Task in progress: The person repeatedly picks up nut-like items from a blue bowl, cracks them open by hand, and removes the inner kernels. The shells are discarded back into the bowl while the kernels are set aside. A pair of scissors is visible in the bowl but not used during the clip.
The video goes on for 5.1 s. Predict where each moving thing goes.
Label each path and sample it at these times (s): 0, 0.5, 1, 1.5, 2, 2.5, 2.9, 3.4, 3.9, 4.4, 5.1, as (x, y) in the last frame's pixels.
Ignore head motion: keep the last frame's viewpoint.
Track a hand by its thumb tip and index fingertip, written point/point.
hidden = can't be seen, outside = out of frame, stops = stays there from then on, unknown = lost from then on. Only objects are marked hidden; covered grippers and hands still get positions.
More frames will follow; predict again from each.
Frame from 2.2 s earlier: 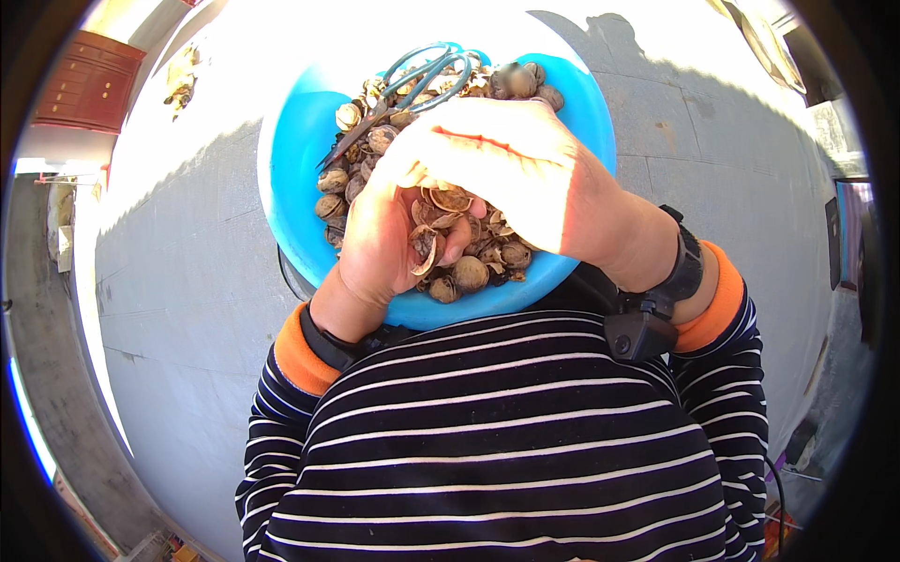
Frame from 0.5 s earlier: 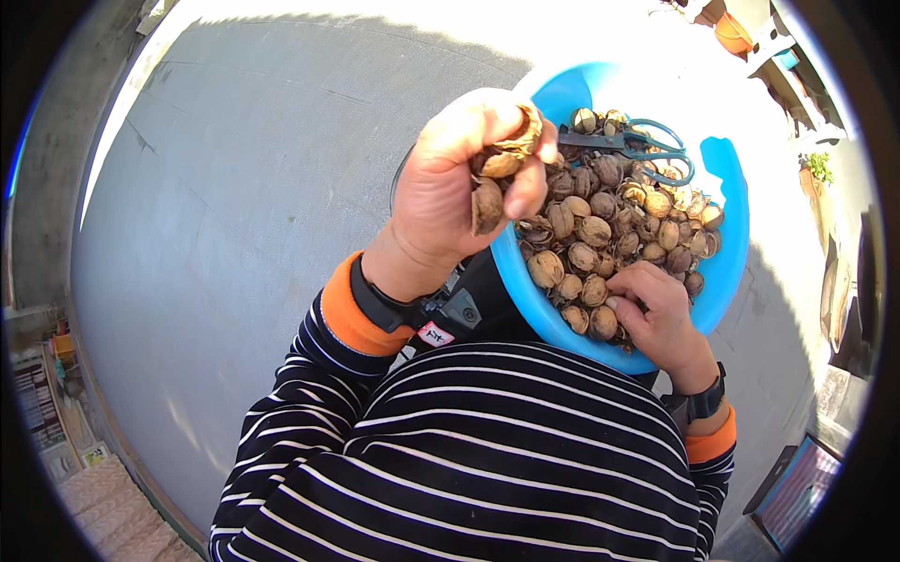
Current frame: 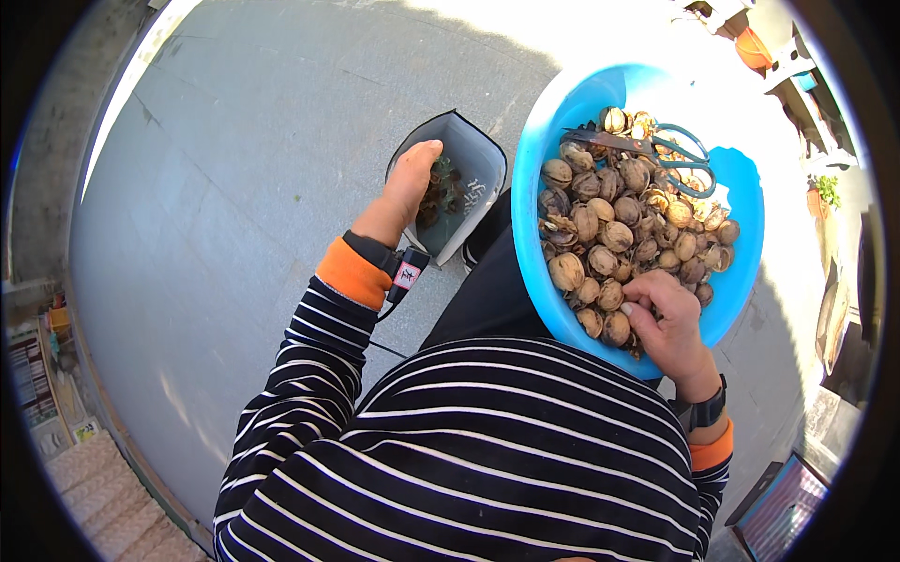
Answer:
cracked walnut piece: hidden hidden hidden hidden hidden hidden (687, 222) (683, 227) (695, 231) (698, 238) hidden
empty walnut shell piece: hidden hidden hidden hidden hidden hidden hidden hidden (675, 208) (655, 220) (646, 221)
left hand: (440, 137)/(444, 142) (649, 152)/(677, 141) (651, 175)/(672, 168) (648, 187)/(666, 181) (642, 199)/(662, 184) (658, 214)/(685, 189) (684, 247)/(711, 211) (678, 250)/(701, 218) (674, 227)/(691, 210) (664, 204)/(678, 210) (660, 194)/(674, 200)
right hand: (629, 306)/(631, 294) (626, 304)/(627, 292) (629, 326)/(627, 307) (642, 315)/(636, 299) (716, 232)/(718, 218) (710, 214)/(712, 208) (700, 224)/(690, 211) (699, 229)/(685, 217) (718, 228)/(701, 213) (718, 230)/(707, 211) (715, 203)/(712, 180)

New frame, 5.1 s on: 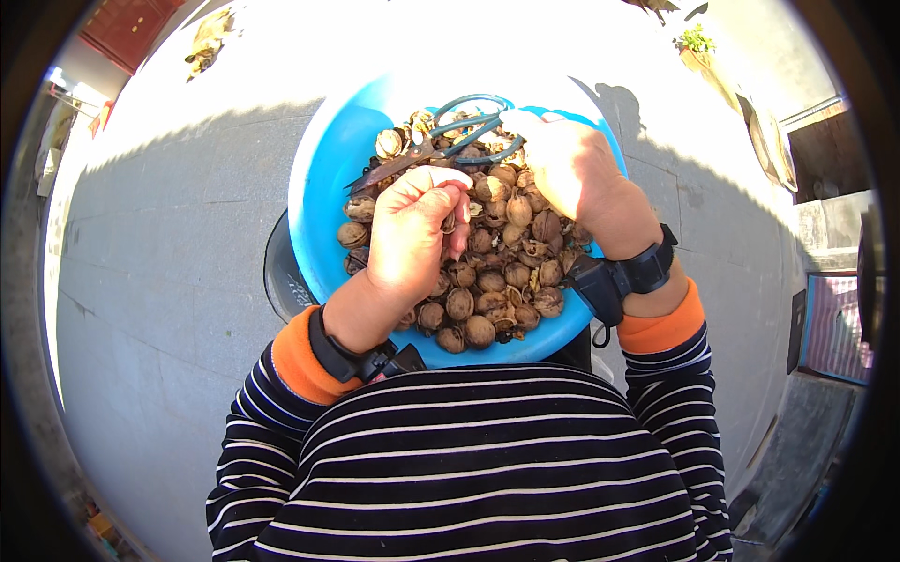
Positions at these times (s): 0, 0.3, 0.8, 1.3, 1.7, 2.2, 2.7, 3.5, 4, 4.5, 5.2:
cracked walnut: hidden hidden hidden (488, 180) (491, 187) (492, 197) (486, 206) (460, 201) (448, 195) stops
empty walnut shell piece: (450, 222) (453, 224) (455, 229) (462, 230) (469, 231) (467, 233) (460, 237) (454, 231) (444, 228) (444, 228) (445, 237)
left hand: (451, 187)/(468, 184) (455, 189)/(472, 186) (461, 193)/(477, 190) (482, 189)/(494, 178) (470, 179)/(505, 187) (461, 181)/(500, 182) (463, 190)/(489, 189) (448, 177)/(485, 193) (436, 175)/(469, 189) (432, 175)/(462, 182) (430, 173)/(458, 176)
right hand: (536, 146)/(518, 127) (532, 144)/(523, 117) (512, 152)/(498, 130) (497, 200)/(489, 168) (509, 186)/(489, 164) (513, 182)/(495, 178) (513, 193)/(501, 182) (523, 214)/(518, 185) (524, 186)/(525, 165) (502, 209)/(495, 199) (633, 528)/(604, 525)

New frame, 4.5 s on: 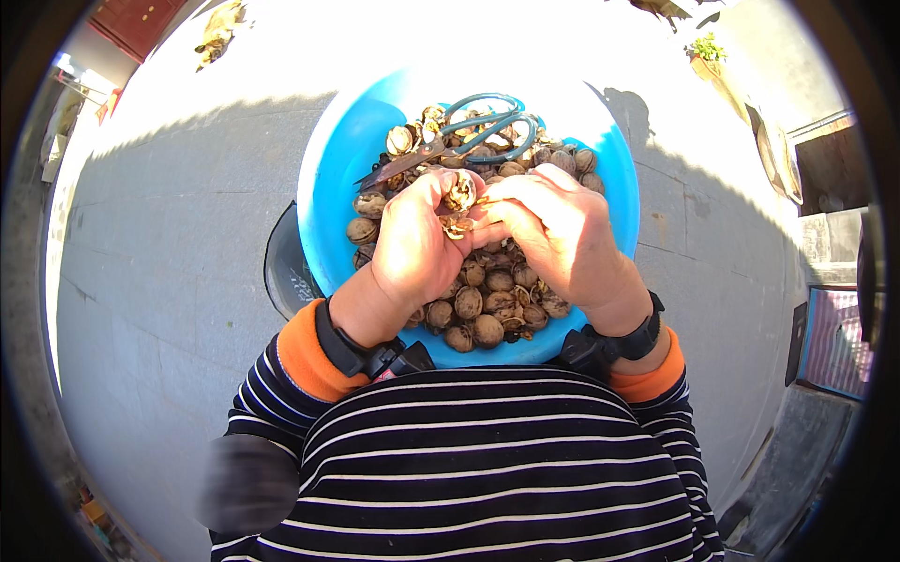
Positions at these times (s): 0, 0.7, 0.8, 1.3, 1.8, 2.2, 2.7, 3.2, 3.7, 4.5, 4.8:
cracked walnut: (460, 192) (460, 189) (461, 189) (465, 191) (481, 192) (493, 197) (501, 193) (505, 199) (508, 203) (542, 203) (533, 204)
empty walnut shell piece: (456, 226) (456, 236) (457, 236) (461, 238) (468, 241) (474, 246) stops
left hand: (446, 172)/(476, 181) (444, 170)/(472, 174) (446, 170)/(472, 173) (449, 169)/(479, 173) (460, 175)/(494, 171) (472, 182)/(516, 175) (484, 185)/(522, 183) (483, 184)/(516, 188) (487, 182)/(516, 194) (492, 203)/(510, 195) (494, 200)/(509, 194)
right hand: (515, 210)/(509, 199) (641, 533)/(615, 530) (638, 379)/(624, 364) (545, 176)/(536, 166) (610, 180)/(595, 159) (496, 219)/(503, 182) (505, 210)/(509, 175) (512, 203)/(507, 177) (530, 190)/(516, 186) (556, 191)/(516, 195) (546, 186)/(519, 180)

